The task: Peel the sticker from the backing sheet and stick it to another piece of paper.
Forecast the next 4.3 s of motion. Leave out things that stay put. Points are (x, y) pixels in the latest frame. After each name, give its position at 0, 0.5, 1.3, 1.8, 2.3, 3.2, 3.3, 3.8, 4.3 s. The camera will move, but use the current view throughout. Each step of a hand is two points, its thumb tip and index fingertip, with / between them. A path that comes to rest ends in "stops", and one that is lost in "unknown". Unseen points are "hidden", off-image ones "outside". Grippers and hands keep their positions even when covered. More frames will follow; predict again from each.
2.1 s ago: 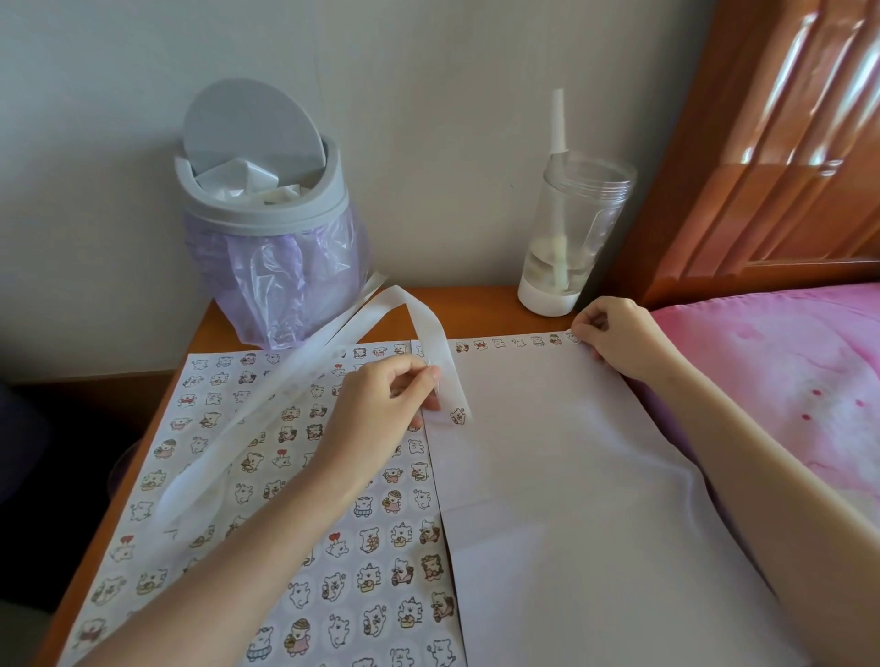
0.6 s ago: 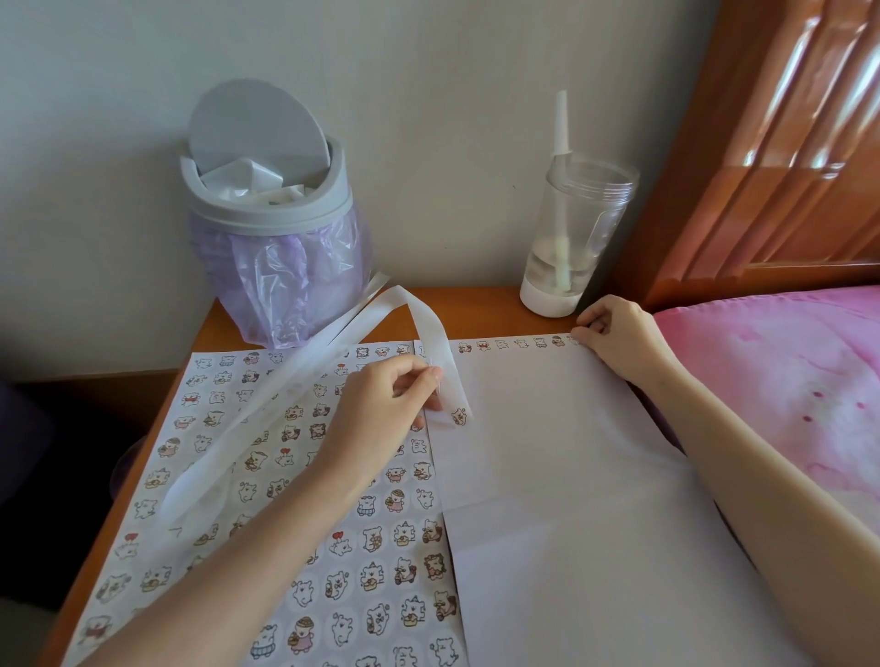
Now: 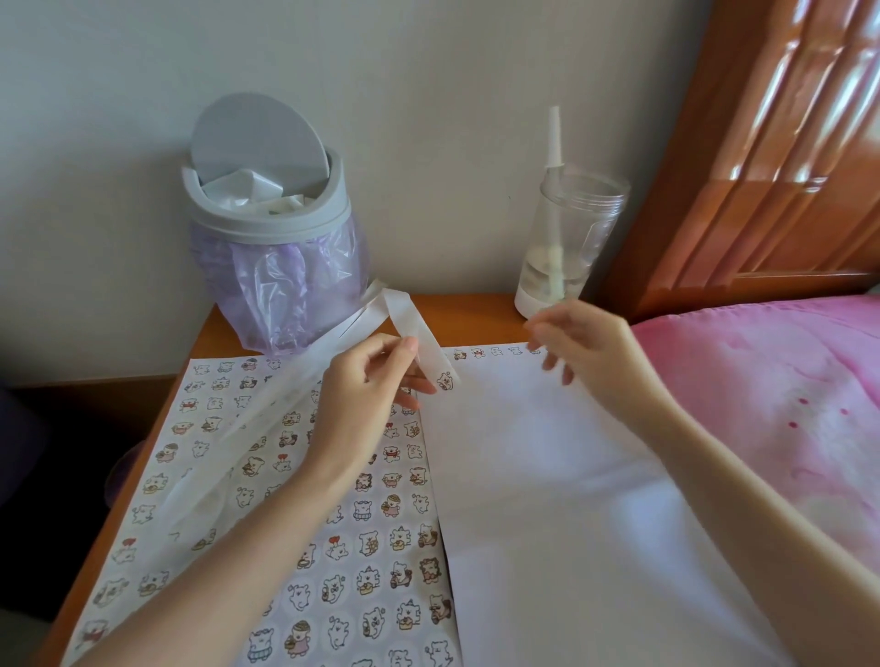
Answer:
small cartoon sticker: (445, 381) (445, 386) (449, 382) (516, 340) (575, 336) (572, 344) stops
left hand: (412, 341)/(429, 356) (417, 338)/(430, 355) (438, 358)/(448, 369) (443, 367)/(450, 376) (454, 390)/(442, 410) (434, 397)/(420, 414) (432, 397)/(421, 412) stops
right hand: (539, 327)/(529, 327) (455, 373)/(445, 364) (457, 373)/(449, 366) (516, 337)/(520, 340) (582, 329)/(581, 333) (574, 331)/(574, 338) stops

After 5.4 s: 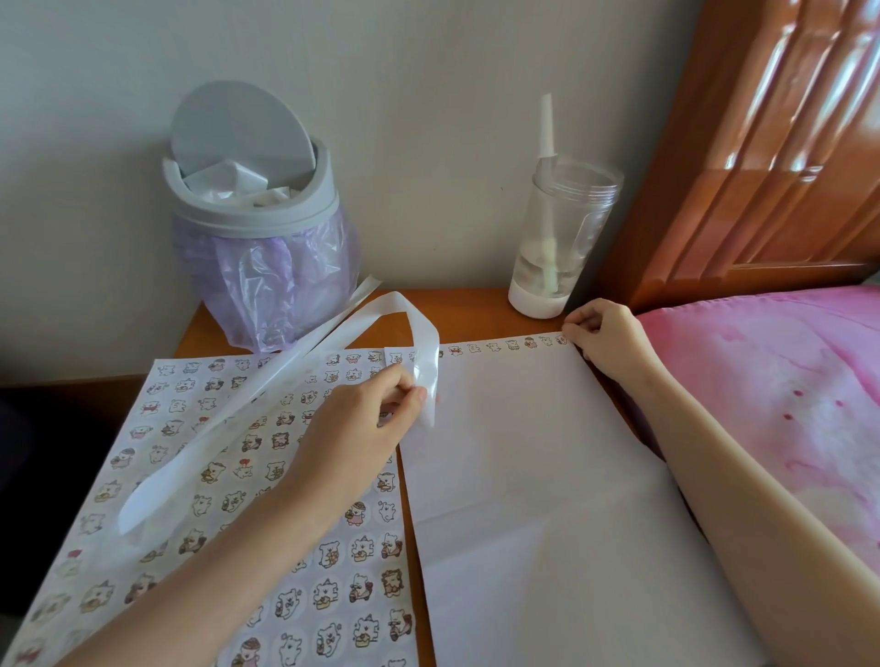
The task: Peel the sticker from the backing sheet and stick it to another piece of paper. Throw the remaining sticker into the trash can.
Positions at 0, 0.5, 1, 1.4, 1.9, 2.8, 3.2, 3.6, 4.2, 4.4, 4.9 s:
long white backing strip: (285, 377) (282, 375) (353, 349) (324, 363) (338, 350) (348, 386) (312, 371) (277, 289) (236, 143) (249, 176) (254, 179)
left hand: (422, 389)/(416, 405) (427, 386)/(419, 402) (386, 381)/(368, 358) (291, 407)/(267, 359) (348, 360)/(356, 347) (343, 355)/(370, 337) (297, 331)/(326, 311) (251, 248)/(284, 247) (206, 133)/(222, 137) (212, 192)/(232, 205) (213, 181)/(219, 145)
right hand: (561, 327)/(566, 323) (562, 307)/(556, 314) (450, 339)/(448, 319) (437, 360)/(434, 341) (355, 336)/(343, 337) (437, 347)/(396, 335) (310, 410)/(312, 328) (316, 296)/(307, 266) (251, 164)/(251, 126) (256, 191)/(259, 175) (274, 178)/(273, 193)

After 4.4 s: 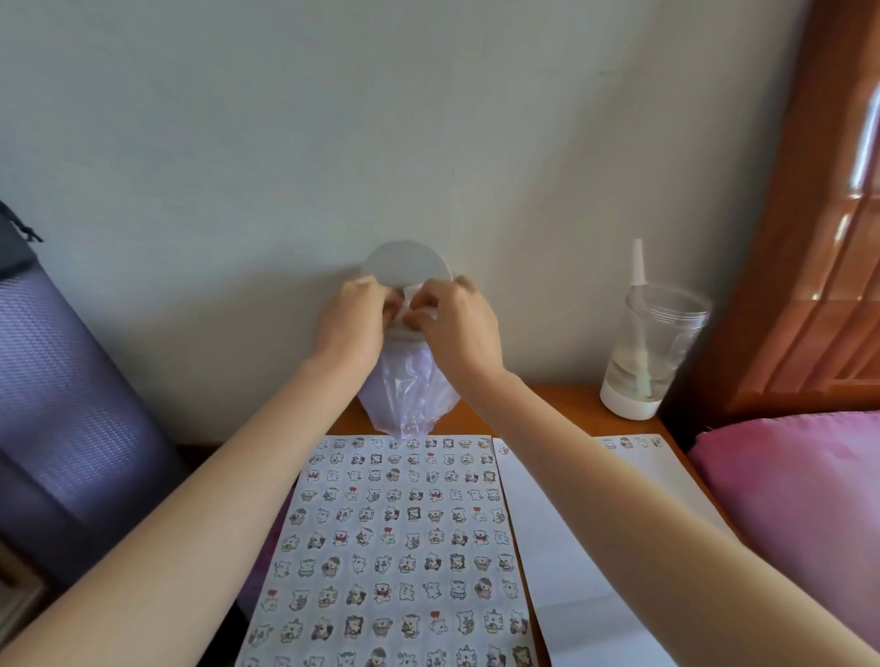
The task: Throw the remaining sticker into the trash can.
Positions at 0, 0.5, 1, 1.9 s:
long white backing strip: (408, 303) (411, 304) (424, 308) (418, 319)
left hand: (382, 314)/(394, 322) (383, 305)/(391, 282) (386, 312)/(402, 305) (409, 311)/(410, 344)
right hand: (412, 313)/(415, 301) (426, 304)/(422, 313) (459, 301)/(425, 284) (433, 312)/(431, 325)

